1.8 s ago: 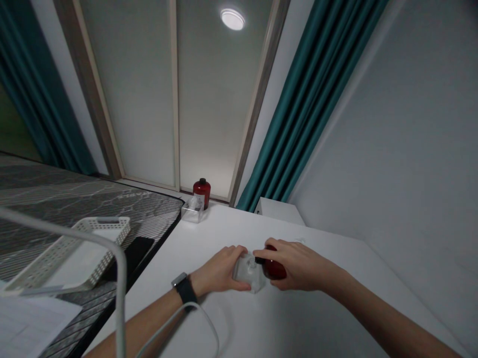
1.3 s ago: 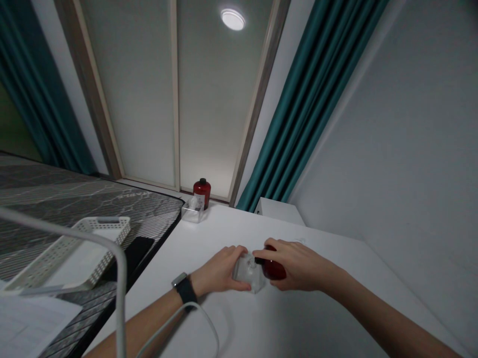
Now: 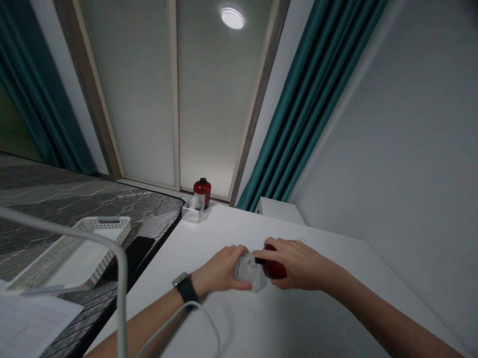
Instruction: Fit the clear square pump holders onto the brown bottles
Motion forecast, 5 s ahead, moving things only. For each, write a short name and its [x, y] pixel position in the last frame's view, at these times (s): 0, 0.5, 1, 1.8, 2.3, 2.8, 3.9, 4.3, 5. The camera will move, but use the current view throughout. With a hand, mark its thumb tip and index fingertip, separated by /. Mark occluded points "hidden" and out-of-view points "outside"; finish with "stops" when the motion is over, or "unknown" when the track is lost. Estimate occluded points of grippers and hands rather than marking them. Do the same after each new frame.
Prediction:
left hand: [250, 292]/[248, 258] [250, 292]/[249, 258] [249, 292]/[248, 258] [250, 292]/[248, 258] [250, 292]/[249, 258] [250, 292]/[249, 258] [248, 289]/[249, 254] [243, 285]/[248, 258] [243, 285]/[248, 257]

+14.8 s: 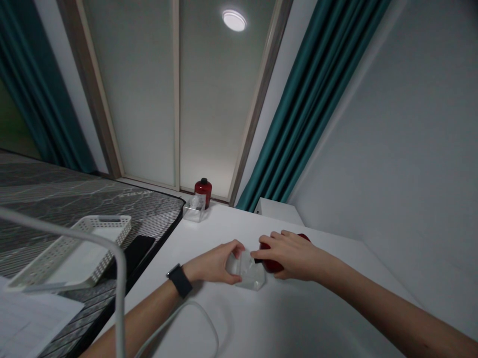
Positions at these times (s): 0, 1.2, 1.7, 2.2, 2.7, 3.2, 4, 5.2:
brown bottle with black neck: [280, 256] [280, 253] [279, 256] [277, 264] [273, 258] [274, 265] [266, 236] [263, 228]
left hand: [239, 282]/[245, 256] [238, 282]/[245, 256] [239, 282]/[245, 256] [242, 285]/[248, 254] [240, 279]/[247, 255] [238, 276]/[246, 253] [237, 272]/[244, 252] [237, 272]/[245, 250]
right hand: [274, 272]/[254, 258] [272, 270]/[253, 257] [273, 274]/[252, 258] [275, 278]/[259, 245] [267, 268]/[273, 236] [274, 270]/[281, 245] [265, 237]/[273, 219] [270, 248]/[260, 239]

